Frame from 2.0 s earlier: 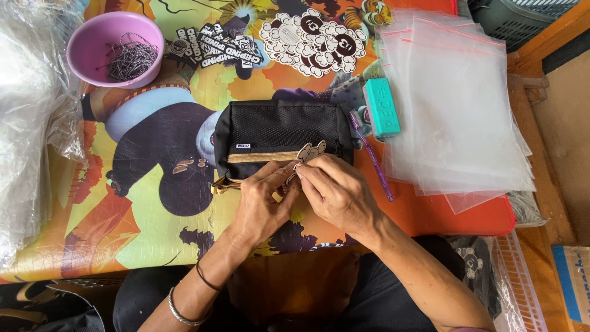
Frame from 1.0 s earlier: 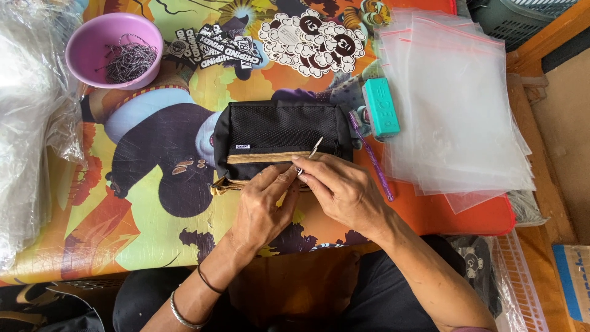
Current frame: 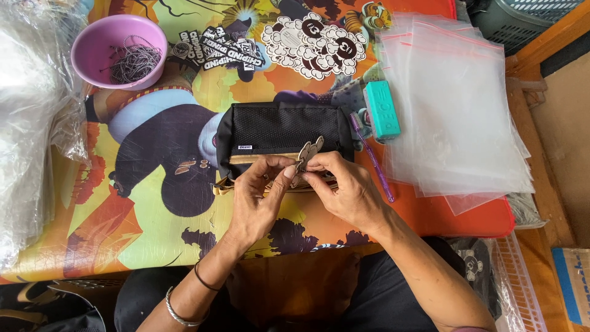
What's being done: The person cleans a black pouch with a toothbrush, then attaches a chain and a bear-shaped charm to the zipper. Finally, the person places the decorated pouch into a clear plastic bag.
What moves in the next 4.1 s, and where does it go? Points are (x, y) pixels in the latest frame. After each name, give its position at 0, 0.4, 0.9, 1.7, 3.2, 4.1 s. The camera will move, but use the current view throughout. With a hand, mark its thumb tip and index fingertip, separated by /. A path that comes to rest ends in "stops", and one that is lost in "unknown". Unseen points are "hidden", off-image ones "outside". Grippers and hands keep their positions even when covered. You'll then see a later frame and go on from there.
brown and white bear-shaped charm: (307, 155) (311, 155) (311, 156) (311, 160) (299, 175) (302, 181)
right hand: (306, 173)/(310, 164) (308, 173)/(311, 164) (301, 173)/(293, 166) (306, 166)/(302, 162) (309, 173)/(304, 158) (308, 172)/(313, 158)

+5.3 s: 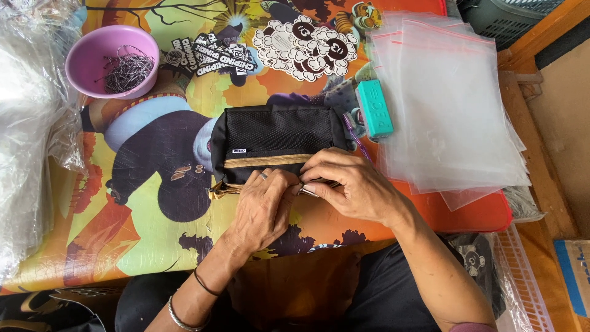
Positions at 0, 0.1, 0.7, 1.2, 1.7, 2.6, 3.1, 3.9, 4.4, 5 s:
brown and white bear-shaped charm: (308, 190) (309, 193) (305, 201) (300, 213) (300, 213) (304, 213) (305, 210) (284, 178) (295, 169) (312, 188)
small metal ball chain: (301, 187) (302, 187) (305, 186) (314, 181) (307, 189) (312, 175) (316, 170) (312, 149) (318, 153) (338, 139)
left hand: (299, 187)/(297, 187) (300, 189)/(299, 188) (302, 189)/(301, 188) (300, 194)/(302, 196) (300, 192)/(304, 196) (307, 214)/(315, 187) (304, 203)/(310, 191) (281, 174)/(276, 144) (292, 170)/(290, 131) (330, 156)/(327, 156)
right hand: (307, 179)/(304, 182) (305, 182)/(303, 185) (311, 183)/(311, 189) (328, 169)/(329, 171) (314, 187)/(310, 190) (321, 155)/(317, 158) (327, 148)/(322, 152) (333, 140)/(333, 141) (327, 147)/(327, 147) (355, 121)/(354, 122)

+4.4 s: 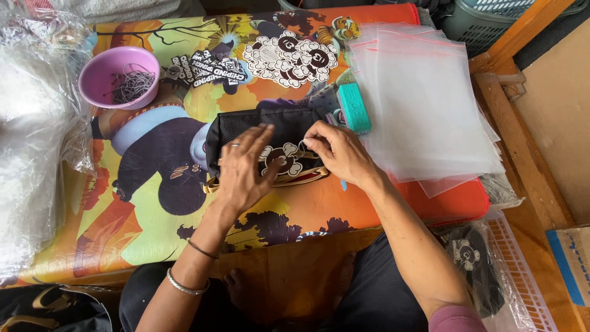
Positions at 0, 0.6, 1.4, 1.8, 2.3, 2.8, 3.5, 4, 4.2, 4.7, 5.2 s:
black pouch with tan zippers: (267, 148) (267, 148) (267, 148) (267, 148) (267, 148) (266, 148) (263, 149) (249, 155) stops
brown and white bear-shaped charm: (280, 161) (295, 177) (329, 160) (325, 161) (340, 169) (352, 163) (341, 148) (340, 183) (343, 188) (336, 187) (334, 189)
small metal ball chain: (301, 146) (318, 133) (300, 147) (307, 140) (310, 145) (321, 127) (320, 121) (294, 163) (294, 170) (293, 179) (290, 181)
left hand: (279, 162)/(275, 128) (310, 147)/(308, 148) (285, 130)/(282, 130) (307, 135)/(304, 135) (310, 135)/(312, 136) (316, 157)/(317, 143) (308, 160)/(308, 153) (285, 178)/(287, 172) (281, 180)/(290, 177) (280, 185)/(286, 178) (283, 181)/(288, 175)
right hand: (308, 140)/(308, 140) (331, 116)/(331, 117) (323, 167)/(319, 149) (301, 159)/(297, 132) (314, 150)/(311, 148) (327, 132)/(325, 131) (326, 128)/(325, 125) (302, 164)/(304, 164) (301, 169)/(302, 171) (299, 179)/(299, 181) (297, 181)/(297, 181)

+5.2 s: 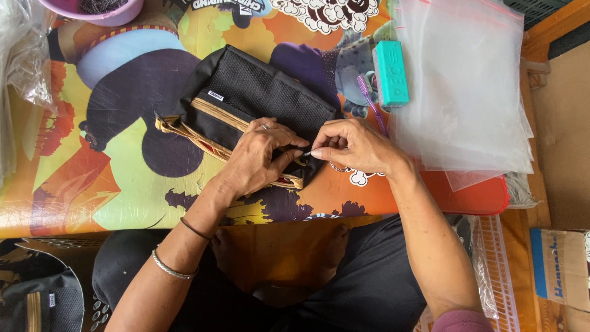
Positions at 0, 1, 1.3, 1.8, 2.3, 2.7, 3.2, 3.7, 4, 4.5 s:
black pouch with tan zippers: (256, 114) (255, 103) (246, 98) (286, 109) (284, 103) (284, 103) (285, 102) stops
brown and white bear-shaped charm: (361, 171) (345, 61) (307, 78) (336, 122) (301, 114) (303, 98) stops
small metal ball chain: (309, 153) (339, 26) (291, 85) (333, 73) (306, 84) (294, 137) (292, 146) (289, 140) (288, 139) (291, 134)
left hand: (301, 153)/(307, 146) (275, 148)/(287, 142) (260, 133)/(212, 96) (267, 133)/(263, 83) (299, 119)/(306, 105) (259, 115)/(270, 88) (294, 152)/(289, 134) (282, 140)/(283, 139) (287, 140)/(285, 138) (286, 134)/(288, 134)
right hand: (317, 155)/(317, 155) (342, 26)/(341, 25) (297, 85)/(296, 83) (321, 59)/(317, 56) (307, 62)/(304, 58) (300, 135)/(297, 139) (296, 146)/(292, 149) (295, 138)/(291, 141) (294, 138)/(292, 137) (293, 136)/(293, 134)

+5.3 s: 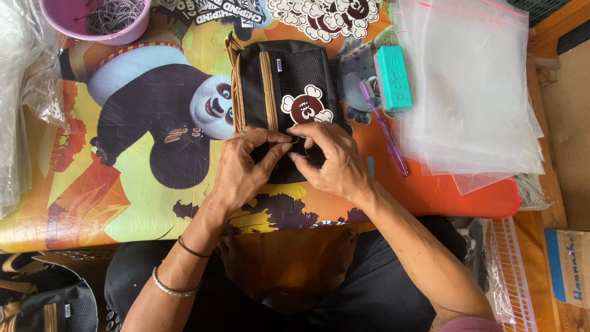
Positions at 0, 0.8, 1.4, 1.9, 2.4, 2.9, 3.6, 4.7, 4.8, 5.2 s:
small metal ball chain: (299, 152) (292, 141) (292, 139) (294, 137) (298, 139) (285, 161) (279, 160) stops
left hand: (287, 143)/(290, 143) (292, 145)/(290, 137) (287, 138)/(285, 142) (294, 149)/(288, 138) (280, 154)/(278, 153) (272, 159)/(281, 152) (262, 161)/(273, 153) stops
right hand: (294, 155)/(292, 132) (294, 140)/(294, 140) (295, 138)/(292, 134) (298, 136)/(296, 137) (301, 137)/(300, 138) (291, 157)/(291, 160) (286, 156)/(284, 158) (287, 155)/(286, 161) stops

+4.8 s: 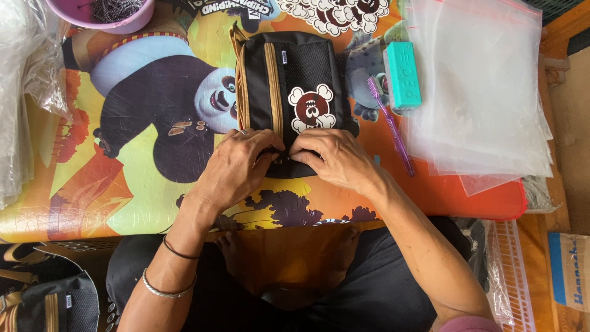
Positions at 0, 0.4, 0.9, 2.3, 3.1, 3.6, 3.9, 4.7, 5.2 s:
right hand: (295, 152)/(293, 158) (293, 154)/(291, 159) (289, 154)/(288, 158) (287, 161)/(285, 148) (287, 162)/(286, 149) (287, 160)/(285, 146) (289, 161)/(285, 143) stops

